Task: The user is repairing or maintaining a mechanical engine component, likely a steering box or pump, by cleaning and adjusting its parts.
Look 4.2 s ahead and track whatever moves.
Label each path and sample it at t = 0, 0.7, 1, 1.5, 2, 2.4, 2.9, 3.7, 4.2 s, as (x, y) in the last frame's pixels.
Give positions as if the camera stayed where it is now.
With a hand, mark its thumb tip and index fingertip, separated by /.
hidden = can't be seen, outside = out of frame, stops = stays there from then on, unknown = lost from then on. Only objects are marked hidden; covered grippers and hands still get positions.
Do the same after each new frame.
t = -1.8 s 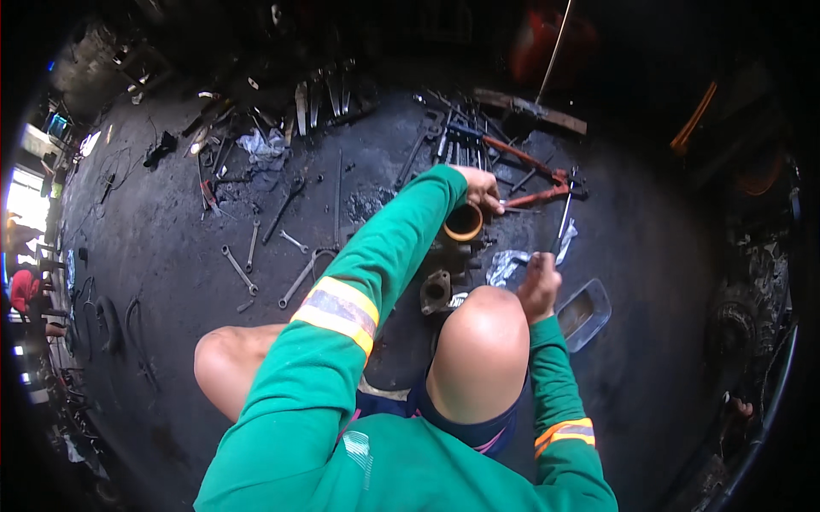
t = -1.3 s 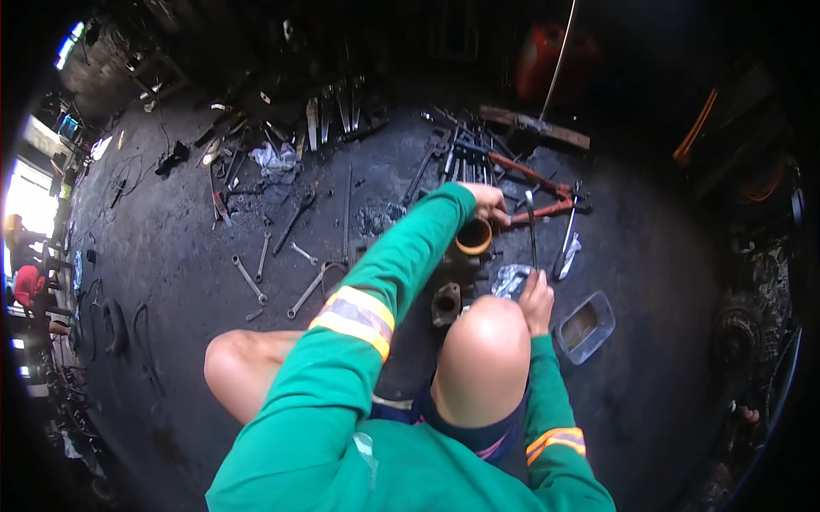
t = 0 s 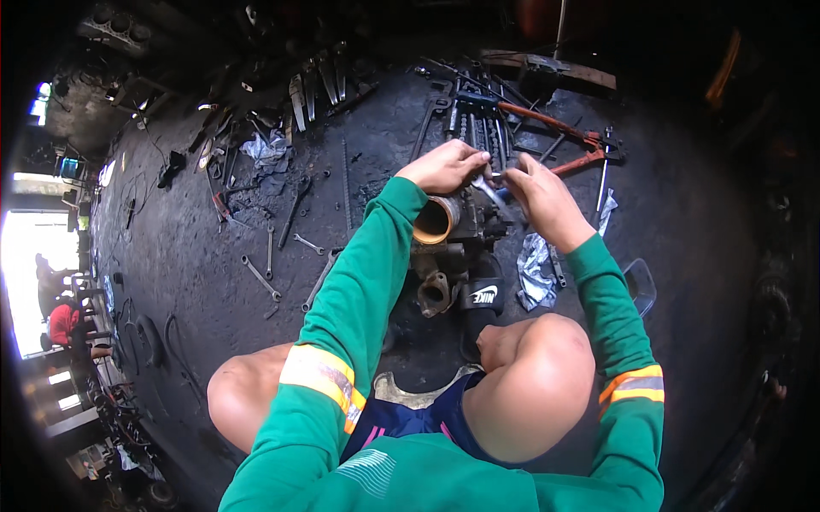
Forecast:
large dark open-end wrench: (555, 262) (547, 242) (546, 245) (584, 201) (567, 205) (551, 208) (529, 213) (548, 228) (566, 277)
small silver wrench: (491, 193) (505, 175) stops
left hand: (490, 160)/(485, 172) (467, 134)/(476, 135) (459, 144)/(456, 130) (433, 150)/(430, 138) (421, 144)/(410, 129) (433, 144)/(418, 129) (449, 146)/(434, 128) (459, 145)/(456, 137) (434, 185)/(467, 214)
right hand: (503, 188)/(508, 177) (538, 252)/(543, 254) (547, 267)/(561, 258) (569, 236)/(559, 243) (549, 251)/(550, 247) (553, 248)/(555, 242) (553, 251)/(556, 244) (556, 255)/(560, 261) (523, 279)/(534, 275)

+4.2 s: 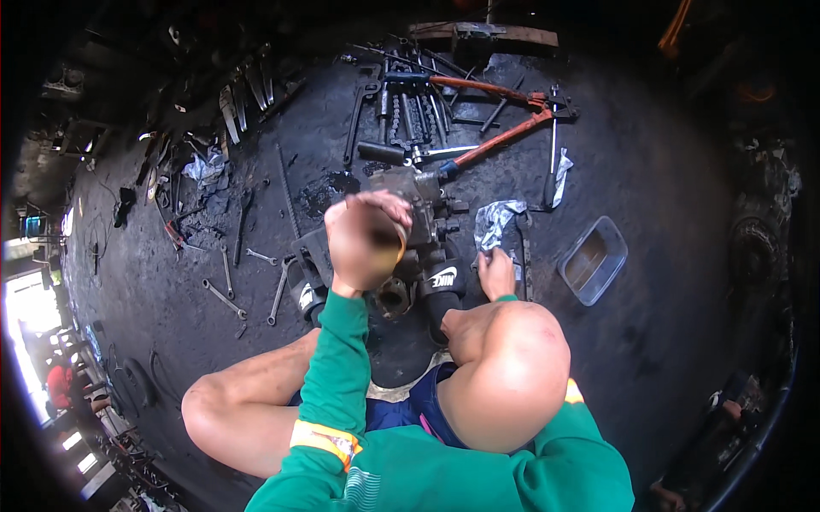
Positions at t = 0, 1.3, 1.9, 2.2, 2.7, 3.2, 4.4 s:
large dark open-end wrench: (527, 256) (527, 256) (527, 256) (527, 256) (527, 256) (527, 256) (508, 155)
left hand: (349, 190)/(397, 210) (406, 140)/(404, 136) (412, 142)/(415, 149) (413, 142)/(416, 148) (440, 212)/(433, 174) (442, 207)/(433, 177) (440, 200)/(435, 174)
right hand: (484, 255)/(495, 249) (479, 157)/(466, 157) (478, 154)/(462, 156) (467, 155)/(448, 161) (480, 172)/(469, 171) (520, 260)/(534, 257) (486, 177)/(480, 179)

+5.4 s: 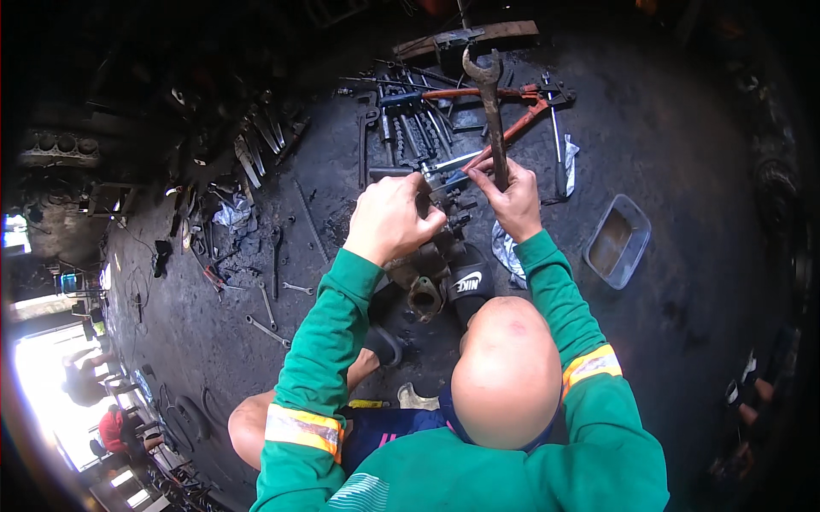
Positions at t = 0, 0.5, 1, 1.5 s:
large dark open-end wrench: (493, 124) (495, 130) (610, 187) (530, 177)
thin metal rod tool: (457, 182) (468, 178) (476, 182) (481, 178)
left hand: (434, 206)/(422, 183) (433, 213)/(443, 177) (441, 214)/(447, 177) (445, 218)/(444, 179)
right hand: (472, 168)/(479, 166) (491, 178)/(496, 167) (552, 218)/(548, 201) (524, 217)/(522, 213)

